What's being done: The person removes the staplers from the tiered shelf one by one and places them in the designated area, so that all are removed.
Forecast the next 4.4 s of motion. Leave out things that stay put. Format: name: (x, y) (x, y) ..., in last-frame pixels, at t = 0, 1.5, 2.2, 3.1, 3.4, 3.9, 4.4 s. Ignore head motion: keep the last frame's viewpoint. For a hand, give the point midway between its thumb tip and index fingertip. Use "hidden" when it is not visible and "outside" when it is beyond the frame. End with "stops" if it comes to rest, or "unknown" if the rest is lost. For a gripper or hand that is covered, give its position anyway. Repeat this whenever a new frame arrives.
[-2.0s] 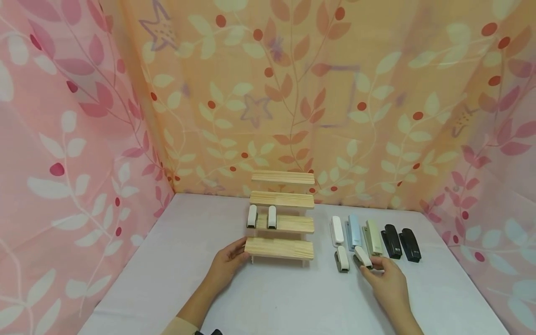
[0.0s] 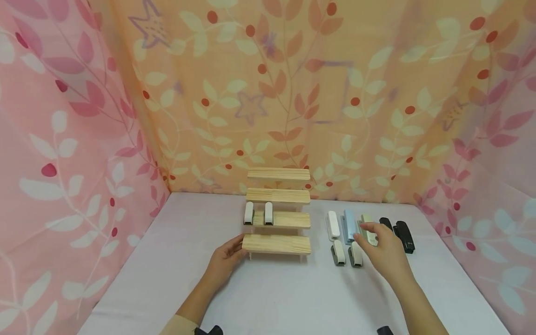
small white stapler: (268, 213) (268, 213) (268, 213) (275, 214) (284, 213) (314, 214) (344, 220)
right hand: (357, 231) (269, 217) (264, 219) (276, 219) (286, 218) (318, 221) (350, 228)

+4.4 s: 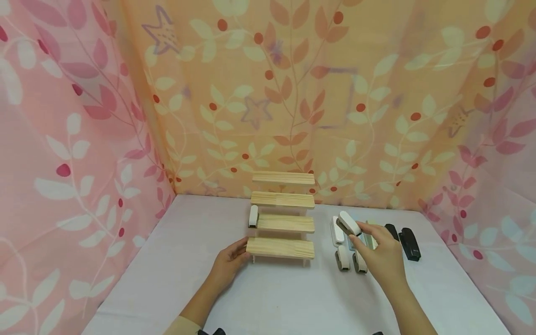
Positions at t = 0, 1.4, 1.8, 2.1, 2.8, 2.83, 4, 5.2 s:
small white stapler: (348, 224) (388, 252) (387, 258) (386, 261) (382, 265) (382, 265) hidden (382, 266)
right hand: (355, 232) (392, 262) (391, 267) (389, 270) (385, 277) (385, 277) (357, 246) (265, 221)

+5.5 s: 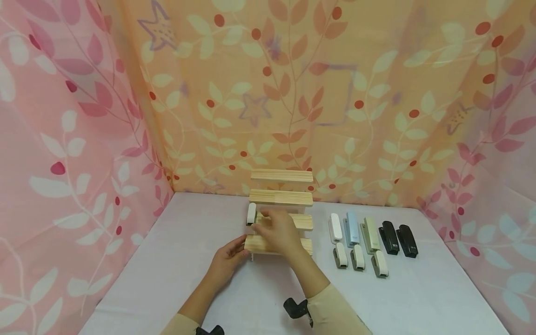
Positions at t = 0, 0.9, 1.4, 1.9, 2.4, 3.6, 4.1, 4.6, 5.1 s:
small white stapler: (251, 214) (253, 214) (255, 214) (257, 214) (269, 214) (336, 218) (366, 226) (392, 239) (403, 249)
right hand: (255, 221) (249, 218) (255, 220) (258, 218) (271, 218) (342, 224) (373, 233) (398, 246) (409, 257)

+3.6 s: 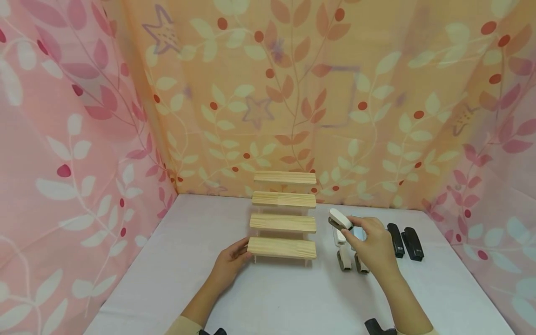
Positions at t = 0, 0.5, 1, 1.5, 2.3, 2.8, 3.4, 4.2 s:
small white stapler: (340, 221) (371, 228) (397, 241) (408, 252) (409, 263) (410, 266) stops
right hand: (346, 226) (377, 235) (403, 249) (414, 260) (415, 270) (413, 274) (411, 278) (414, 270)

